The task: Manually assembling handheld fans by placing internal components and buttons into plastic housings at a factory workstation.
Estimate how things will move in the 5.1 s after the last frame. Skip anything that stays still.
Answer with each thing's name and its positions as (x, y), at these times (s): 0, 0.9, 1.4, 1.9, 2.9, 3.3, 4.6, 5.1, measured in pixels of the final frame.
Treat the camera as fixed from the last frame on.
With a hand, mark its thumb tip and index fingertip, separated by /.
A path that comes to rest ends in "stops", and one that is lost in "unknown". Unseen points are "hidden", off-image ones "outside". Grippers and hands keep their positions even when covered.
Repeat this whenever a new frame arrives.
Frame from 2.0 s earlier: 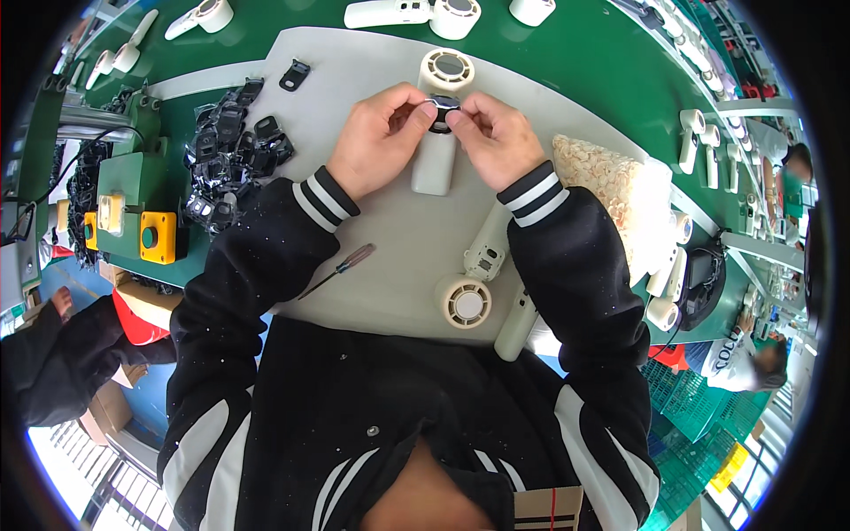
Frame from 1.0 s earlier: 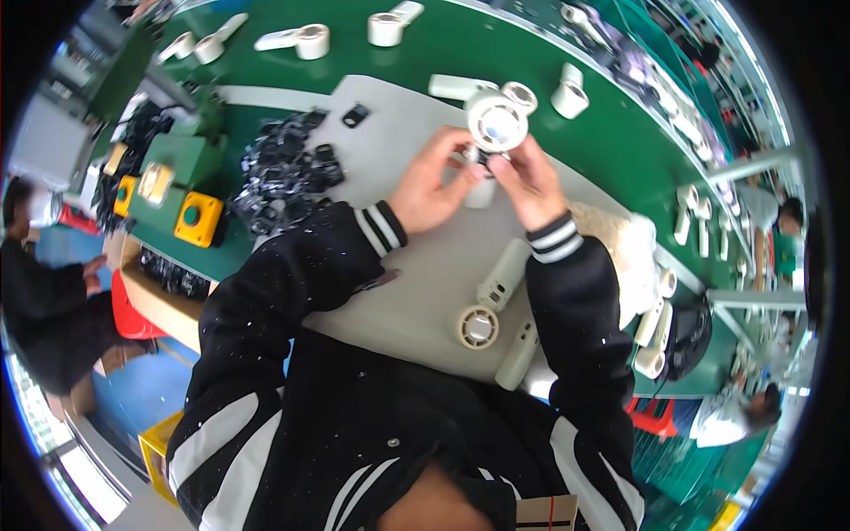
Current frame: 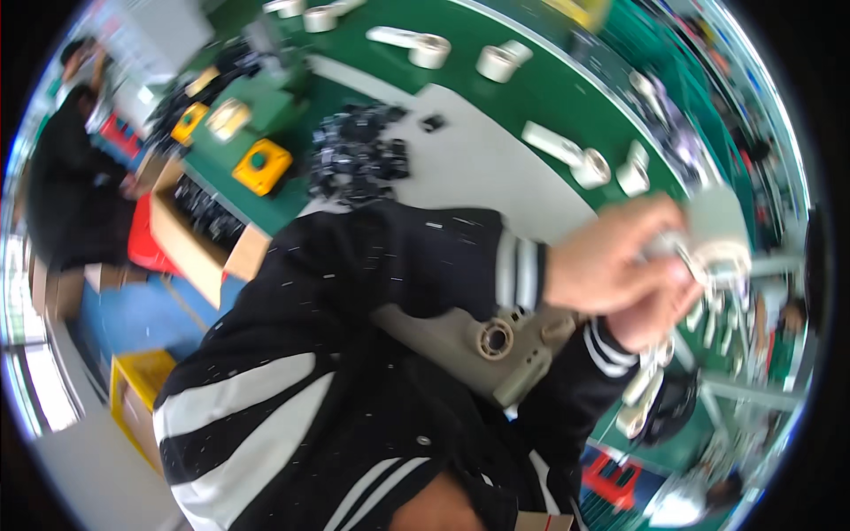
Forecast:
white handheld fan: (697, 252) (691, 235) (698, 283) stops
white handheld fan: (568, 154) (581, 167) (572, 207) (541, 267) (544, 285) stops
white handheld fan: (634, 170) (634, 170) (653, 188) (620, 173) (517, 249) (517, 256) stops
white handheld fan: (412, 45) (412, 45) (412, 45) (412, 45) (412, 45) (488, 85) (453, 205) (459, 205)
white handheld fan: (502, 60) (502, 60) (502, 60) (502, 60) (502, 60) (568, 105) (502, 284) (499, 228)
white handheld fan: (329, 13) (329, 13) (329, 13) (329, 13) (329, 13) (329, 13) (329, 13) (421, 30)
left hand: (674, 272)/(678, 239) (561, 156)/(568, 137) (543, 212)/(556, 188) (498, 295)/(508, 255) (437, 144)/(454, 124) (481, 95)/(490, 84) (417, 226)/(430, 191) (424, 55)/(407, 31)
right hand: (664, 269)/(684, 243) (691, 232)/(684, 231) (648, 201)/(662, 189) (619, 174)/(622, 161) (545, 250)/(531, 206) (557, 130)/(561, 94) (513, 264)/(493, 202) (653, 337)/(646, 329)

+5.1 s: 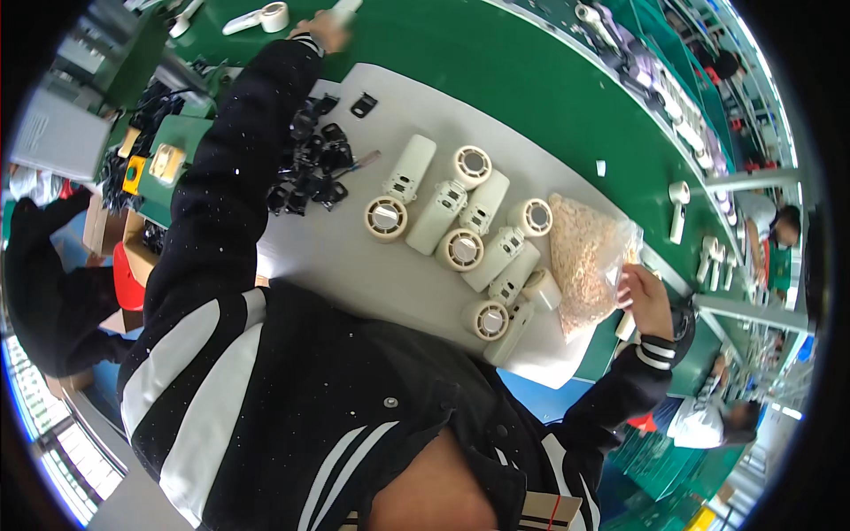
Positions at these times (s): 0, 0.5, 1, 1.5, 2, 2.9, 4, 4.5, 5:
white handheld fan: (339, 16) (335, 143) (356, 257) stops
black display cover: hidden hidden hidden (336, 169) (299, 199) (336, 249) (333, 250) (355, 247) (357, 249)
small cream button: hidden hidden hidden (369, 262) (380, 266) (353, 251) hidden hidden hidden
left hand: (348, 38)/(327, 18) (290, 129)/(323, 102) (322, 215)/(362, 198) (330, 181)/(344, 168) (306, 214)/(306, 182) (331, 258)/(330, 241) (323, 256)/(326, 246) (345, 250)/(340, 239) (347, 264)/(349, 240)
right hand: (633, 277)/(625, 270) (617, 266)/(626, 243) (677, 306)/(671, 292) (376, 272)/(372, 264) (384, 268)/(375, 259) (364, 258)/(362, 249) (363, 259)/(363, 253) (368, 259)/(374, 252) (363, 267)/(367, 238)

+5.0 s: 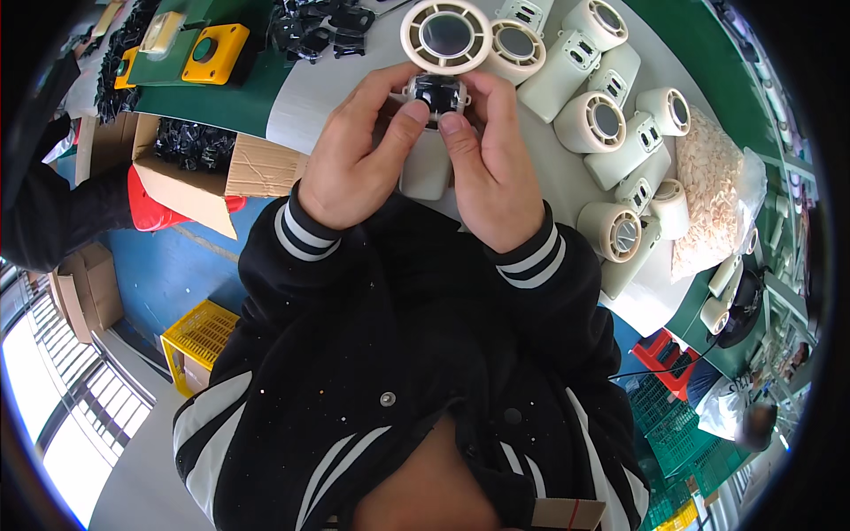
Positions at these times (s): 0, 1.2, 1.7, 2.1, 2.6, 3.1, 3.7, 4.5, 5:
white handheld fan: (436, 100) (758, 99) (773, 117) (773, 132) (772, 137) (733, 85) (703, 4) stops
white handheld fan: hidden outside outside outside outside outside outside (447, 55) (447, 50)
black display cover: (437, 97) (771, 116) (782, 128) (780, 144) (776, 143) (738, 86) outside stops
left hand: (420, 117)/(424, 84) (723, 110)/(742, 86) (738, 120)/(765, 100) (740, 143)/(758, 104) (741, 145)/(743, 100) (716, 72)/(722, 56) outside (426, 71)/(411, 27) (405, 43)/(414, 9)
right hand: (447, 122)/(455, 81) (733, 127)/(744, 93) (735, 118)/(756, 95) (736, 109)/(758, 100) (735, 109)/(761, 109) (755, 146)/(768, 126) (728, 217)/(729, 199) (771, 228)/(773, 217) (581, 120)/(578, 96)

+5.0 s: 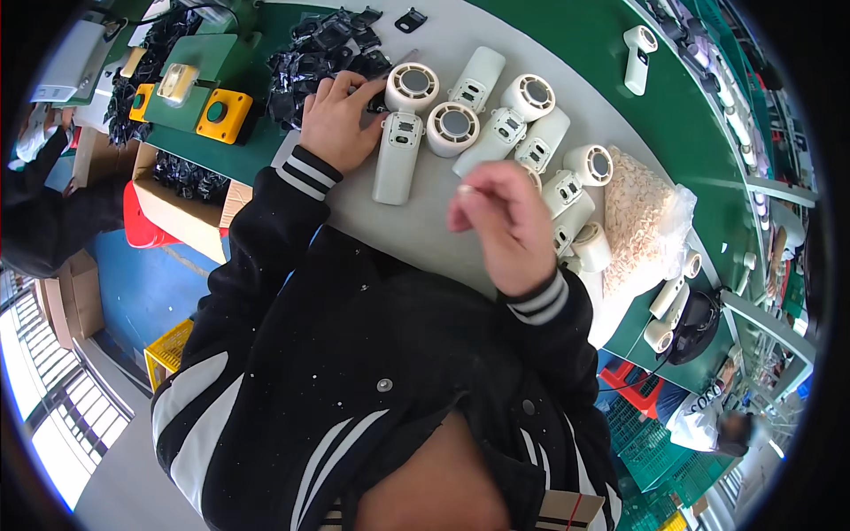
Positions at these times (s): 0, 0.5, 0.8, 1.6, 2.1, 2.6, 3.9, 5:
white handheld fan: (402, 133) (402, 133) (402, 133) (402, 133) (402, 133) (400, 120) (417, 88) (444, 69)
black display cover: (373, 98) (359, 113) (356, 109) (355, 112) (404, 117) (406, 115) (423, 100) (451, 91)
small cream button: (464, 190) (419, 164) (417, 147) (407, 132) hidden hidden hidden hidden
left hand: (375, 117)/(384, 87) (353, 128)/(362, 96) (346, 121)/(360, 92) (336, 119)/(362, 111) (380, 125)/(383, 114) (392, 124)/(388, 107) (401, 124)/(409, 86) (432, 106)/(444, 71)
right hand: (490, 197)/(488, 180) (421, 175)/(415, 163) (421, 162)/(418, 157) (416, 151)/(421, 125) (413, 134)/(418, 130) (422, 127)/(429, 132) (427, 119)/(435, 86) (456, 111)/(467, 76)

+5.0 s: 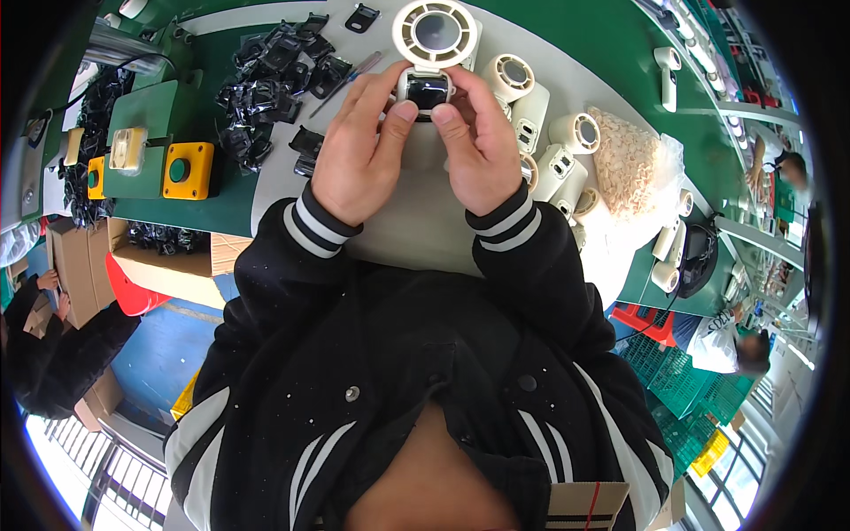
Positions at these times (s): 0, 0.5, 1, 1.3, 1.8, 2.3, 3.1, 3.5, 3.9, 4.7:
white handheld fan: (429, 82) (476, 63) outside (643, 33) stops
white handheld fan: hidden outside outside outside (381, 132) (395, 158) stops
black display cover: (426, 92) (521, 24) outside hidden hidden hidden hidden hidden hidden hidden
black display cover: (361, 17) (361, 17) (361, 17) (361, 17) (361, 17) (371, 22) (346, 115) (365, 130) (372, 137) (399, 150)
small cream button: hidden hidden hidden hidden hidden hidden (423, 158) (396, 163) hidden hidden
left hand: (410, 113)/(414, 71) (460, 100)/(459, 60) outside outside (346, 72)/(401, 63) (360, 27)/(369, 5) (353, 132)/(349, 111) (358, 148)/(356, 131) (358, 148)/(360, 135) (387, 159)/(378, 149)
right hand: (437, 113)/(439, 72) (482, 101)/(480, 53) (667, 136)/(675, 112) (688, 188)/(689, 171) (646, 183)/(661, 161) (699, 199)/(698, 189) (430, 163)/(416, 157) (406, 170)/(400, 162) (409, 162)/(406, 146) (416, 163)/(416, 151)

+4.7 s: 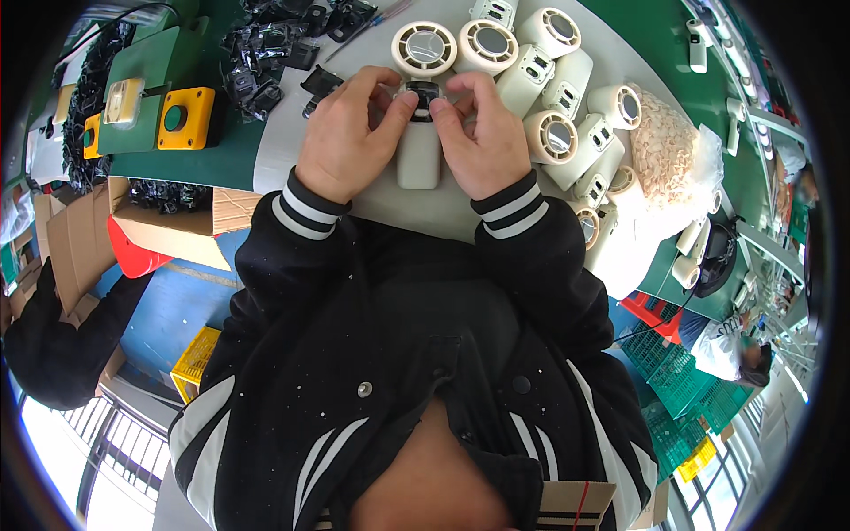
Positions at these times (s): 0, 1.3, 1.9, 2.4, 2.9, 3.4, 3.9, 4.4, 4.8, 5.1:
white handheld fan: (421, 104) outside outside stops
white handheld fan: hidden hidden outside (432, 71) (423, 68) (423, 68) (416, 64) (415, 68) (421, 56) (452, 42)
black display cover: (422, 100) outside hidden hidden hidden hidden hidden hidden hidden hidden
black display cover: hidden hidden hidden outside (350, 7) (374, 22) outside (415, 59) (426, 45) (452, 50)
small cream button: hidden hidden hidden hidden (481, 97) (424, 74) (420, 65) hidden hidden hidden
left hand: (408, 108)/(398, 97) outside outside (401, 63)/(369, 13) (335, 22)/(334, 4) (369, 41)/(366, 11) (375, 18)/(377, 4) (396, 67)/(396, 54) (406, 70)/(398, 53) (422, 84)/(431, 35)
right hand: (440, 115)/(441, 103) (707, 142)/(713, 115) (684, 172)/(689, 160) (727, 195)/(728, 184) (500, 113)/(495, 93) (431, 85)/(429, 76) (430, 76)/(444, 55) (425, 77)/(432, 70) (437, 70)/(448, 53) (461, 70)/(475, 31)

